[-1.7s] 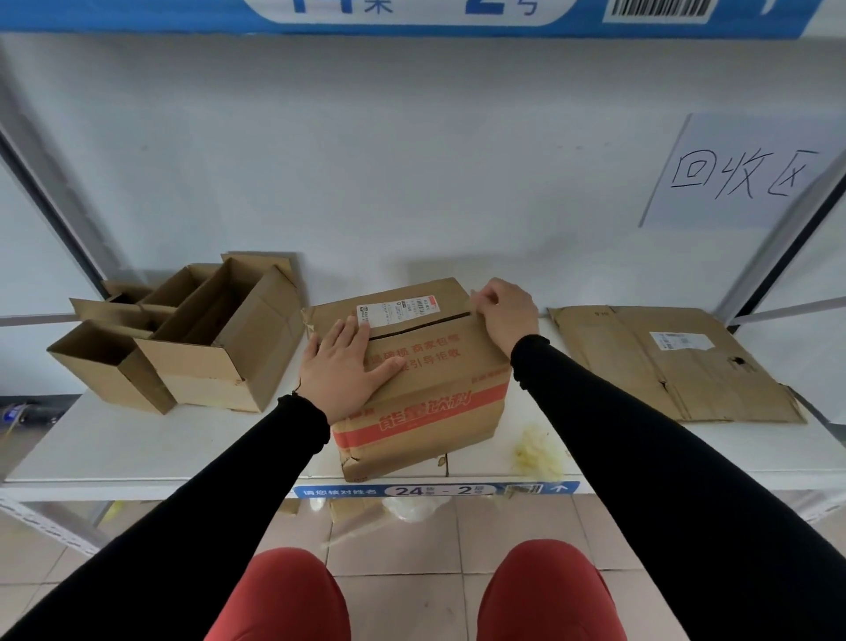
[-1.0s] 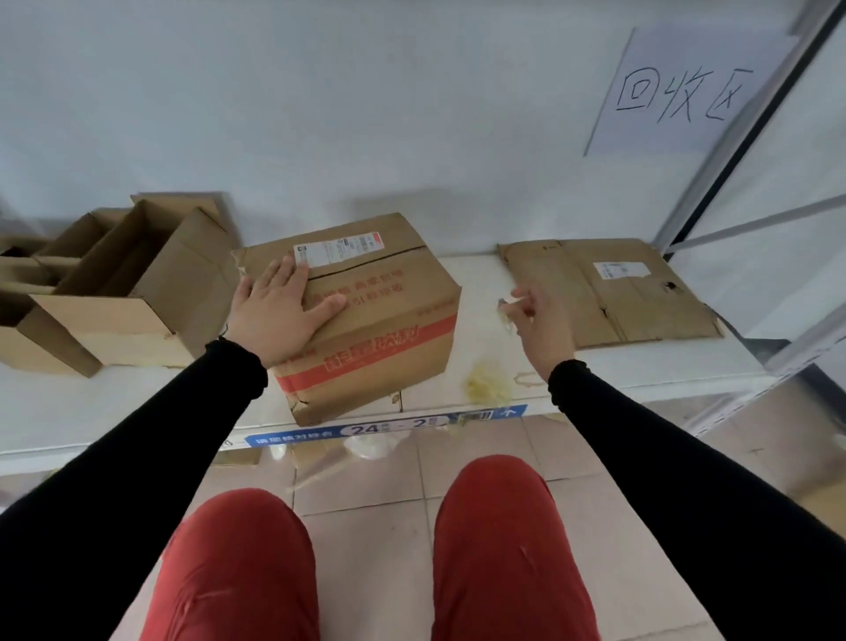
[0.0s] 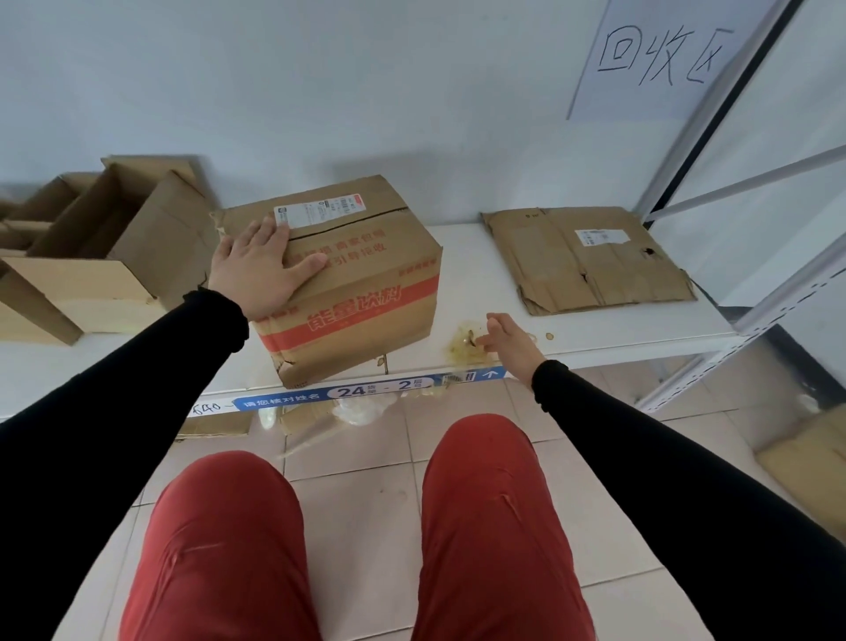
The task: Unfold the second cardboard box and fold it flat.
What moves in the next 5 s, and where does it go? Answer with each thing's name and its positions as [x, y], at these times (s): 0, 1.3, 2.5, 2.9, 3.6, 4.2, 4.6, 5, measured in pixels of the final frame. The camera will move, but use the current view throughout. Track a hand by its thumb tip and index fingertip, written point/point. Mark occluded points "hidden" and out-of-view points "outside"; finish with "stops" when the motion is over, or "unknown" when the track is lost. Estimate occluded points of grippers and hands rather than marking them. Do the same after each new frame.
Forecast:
cardboard box with red stripe: [337, 280] [337, 279] [333, 258] [338, 251] [358, 227] [359, 289] [366, 277] [362, 284]
left hand: [324, 252]/[283, 219] [272, 230]/[247, 198] [330, 213]/[243, 164] [259, 167]/[261, 181] [230, 182]/[253, 113] [317, 339]/[351, 309] [349, 292]/[335, 266] [369, 310]/[353, 283]
right hand: [491, 322]/[488, 321] [444, 237]/[451, 218] [350, 273]/[347, 274] [420, 174]/[421, 177] [484, 233]/[471, 236] [482, 281]/[476, 285] [486, 287]/[486, 281] [456, 267]/[468, 247]

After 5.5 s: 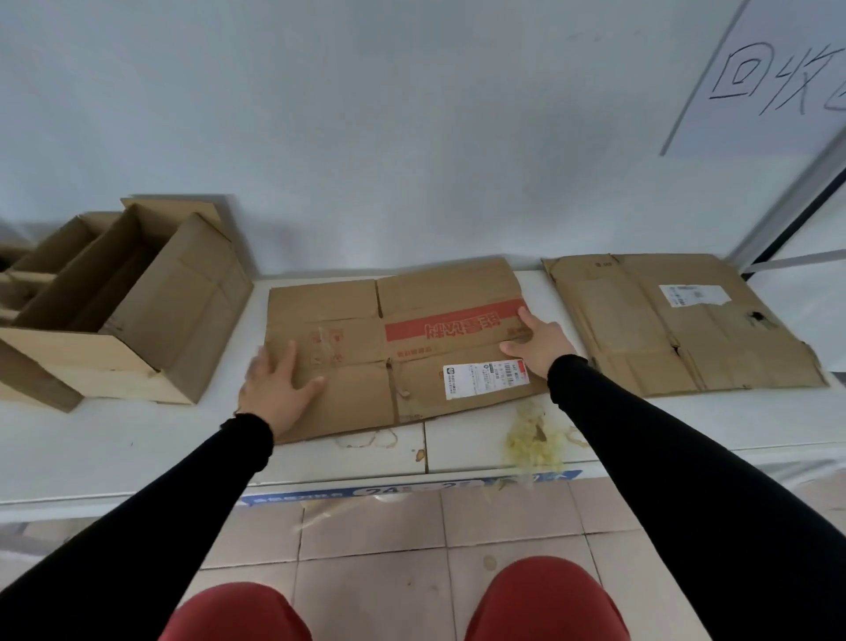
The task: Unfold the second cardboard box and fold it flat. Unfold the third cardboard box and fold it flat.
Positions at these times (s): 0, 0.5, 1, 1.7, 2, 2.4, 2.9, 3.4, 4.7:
cardboard box with red stripe: [397, 352] [521, 337] [687, 313] [692, 321] [687, 322] [701, 316] [717, 353] stops
long cardboard box with white labels: [135, 304] [135, 304] [135, 304] [135, 304] [135, 304] [135, 304] [135, 304] [135, 304] [341, 379]
left hand: [323, 378]/[289, 342] [371, 322]/[360, 285] [545, 297]/[552, 271] [581, 320]/[586, 297] [615, 342]/[591, 303] [570, 322]/[571, 295] [394, 341]/[399, 292] [93, 378]/[76, 312] [255, 255]/[256, 281]
right hand: [501, 344]/[522, 307] [625, 329]/[649, 298] [785, 320]/[791, 303] [757, 339]/[768, 329] [748, 337]/[762, 324] [731, 339]/[743, 339] [515, 322]/[510, 300] [192, 356]/[177, 311] [426, 241]/[439, 205]

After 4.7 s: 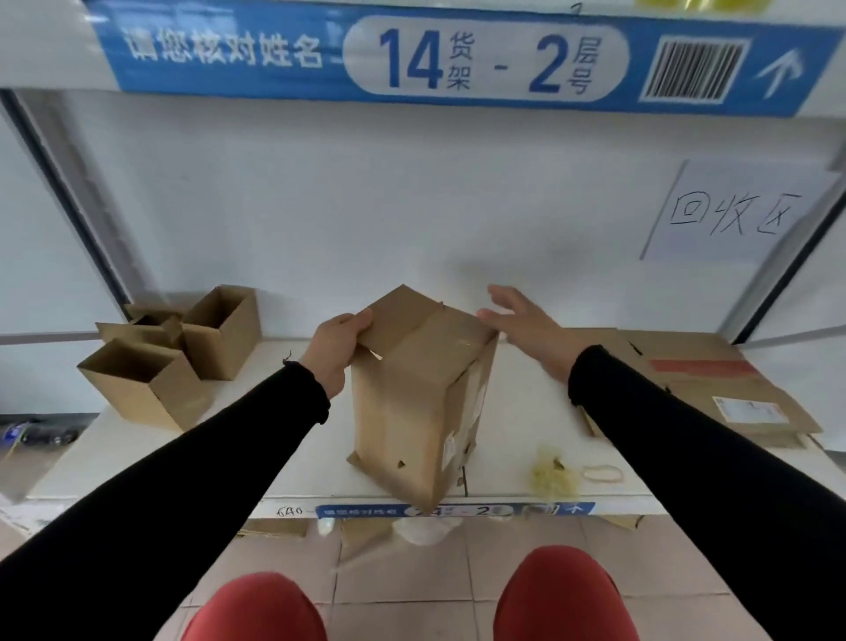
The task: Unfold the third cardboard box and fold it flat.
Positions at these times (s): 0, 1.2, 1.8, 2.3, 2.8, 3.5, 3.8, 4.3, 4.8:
strip of clear packing tape: [430, 337] [469, 356] [478, 366] [474, 377] [365, 350] [475, 355] [485, 354] [502, 353] [491, 359]
left hand: [373, 313]/[372, 329] [442, 364]/[430, 321] [441, 364]/[430, 322] [461, 371]/[436, 323] [403, 389]/[352, 326] [376, 399]/[358, 364] [374, 397]/[378, 360] [408, 398]/[389, 362] [409, 398]/[388, 362]
right hand: [480, 309]/[485, 288] [465, 343]/[468, 348] [480, 355]/[482, 360] [467, 366]/[465, 366] [366, 345]/[358, 349] [517, 341]/[511, 328] [419, 380]/[432, 373] [521, 335]/[513, 340] [491, 353]/[494, 369]

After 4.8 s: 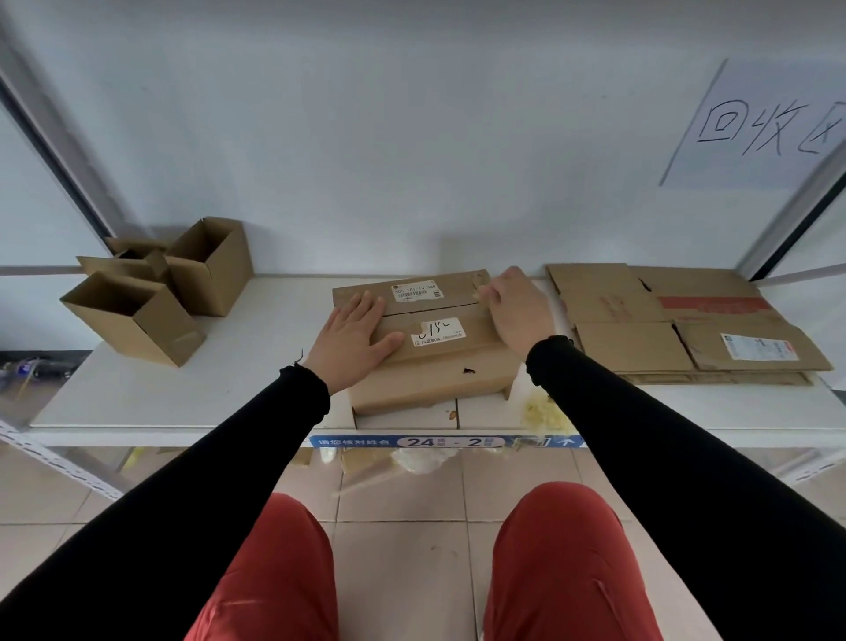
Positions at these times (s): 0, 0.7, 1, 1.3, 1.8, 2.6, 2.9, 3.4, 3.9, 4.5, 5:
long cardboard box with white labels: [426, 338] [426, 339] [427, 339] [426, 339] [429, 340] [430, 340] [430, 340] [431, 340] [424, 344] [424, 344] [415, 324]
strip of clear packing tape: [484, 289] [520, 303] [514, 302] [520, 313] [582, 353] [547, 402] stops
left hand: [398, 331]/[377, 295] [397, 332]/[377, 295] [397, 331]/[377, 295] [395, 332]/[374, 296] [397, 331]/[378, 296] [399, 331]/[379, 295] [399, 332]/[379, 296] [399, 331]/[370, 287] [372, 295]/[356, 277] [375, 285]/[372, 286] [339, 241]/[323, 262]
right hand: [485, 285]/[489, 302] [529, 305]/[529, 299] [526, 290]/[507, 311] [521, 312]/[517, 313] [577, 361]/[590, 350] [537, 411]/[556, 413] [539, 407]/[557, 405] [536, 323]/[541, 313] [506, 310]/[508, 294] [535, 284]/[524, 313] [525, 357]/[498, 331]

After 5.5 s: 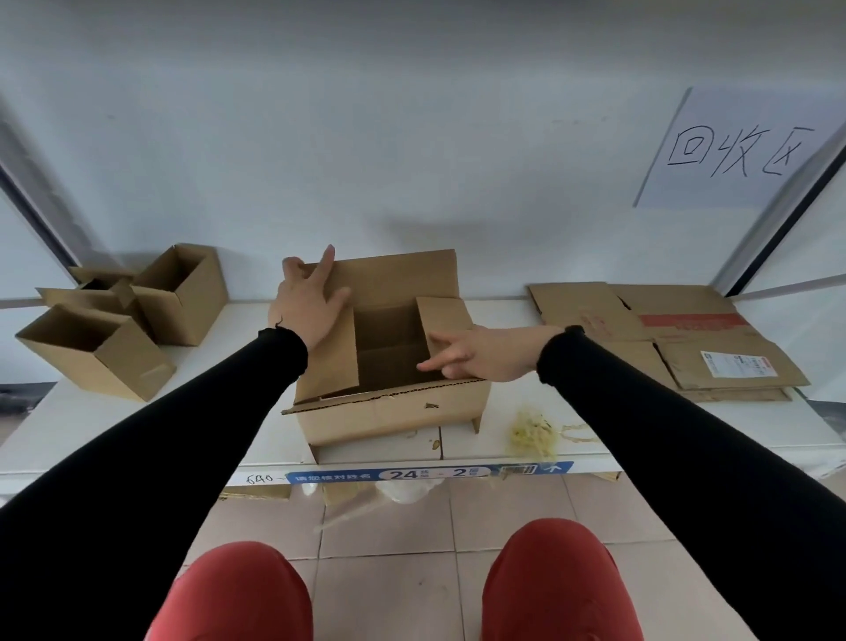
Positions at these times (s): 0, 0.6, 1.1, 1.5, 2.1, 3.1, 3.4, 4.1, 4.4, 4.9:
long cardboard box with white labels: [390, 354] [392, 354] [398, 313] [402, 373] [388, 376] [381, 382] [385, 375] [578, 342] [623, 342] [631, 336]
left hand: [347, 287]/[328, 249] [295, 314]/[324, 295] [305, 284]/[352, 269] [359, 401]/[385, 366] [391, 400]/[384, 378] [331, 395]/[295, 363] [311, 374]/[290, 346] [507, 324]/[490, 294] [555, 329]/[539, 300] [577, 323]/[561, 295]
right hand: [444, 370]/[420, 367] [507, 334]/[482, 307] [483, 318]/[497, 296] [501, 349]/[479, 360] [439, 368]/[453, 335] [436, 384]/[470, 345] [461, 365]/[486, 332] [679, 337]/[708, 326] [727, 339]/[739, 328] [699, 336]/[720, 327]

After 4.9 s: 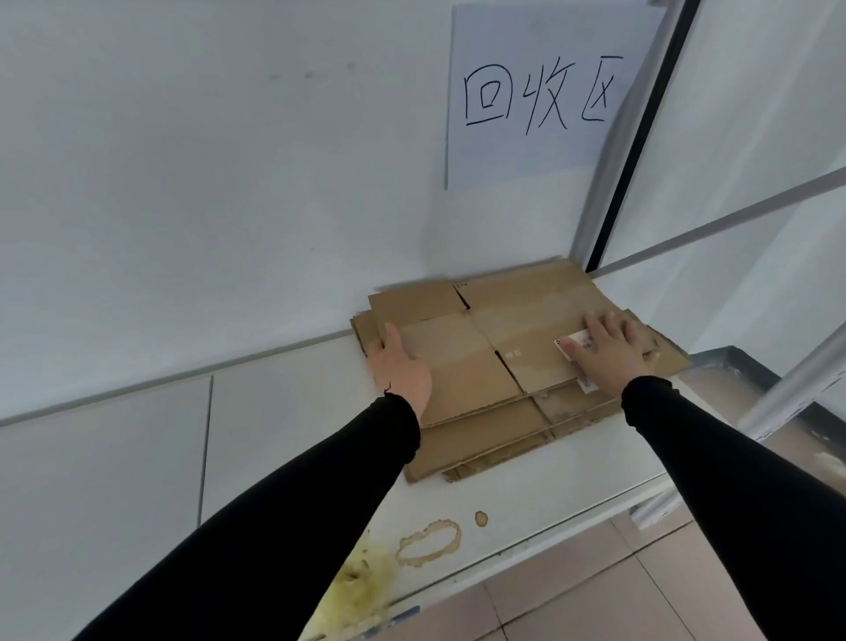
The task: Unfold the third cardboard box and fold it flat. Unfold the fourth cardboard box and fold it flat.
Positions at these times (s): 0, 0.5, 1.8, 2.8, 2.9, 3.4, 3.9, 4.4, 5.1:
long cardboard box with white labels: [500, 341] [501, 341] [517, 310] stops
small plain cardboard box: outside outside outside outside outside [111, 546] [133, 574] stops
left hand: [412, 359]/[387, 324] [426, 363]/[417, 334] outside outside outside outside outside outside outside
right hand: [561, 338]/[583, 317] [556, 339]/[582, 316] outside outside outside outside/[80, 506] outside/[83, 530] outside/[64, 589] [126, 565]/[110, 589]

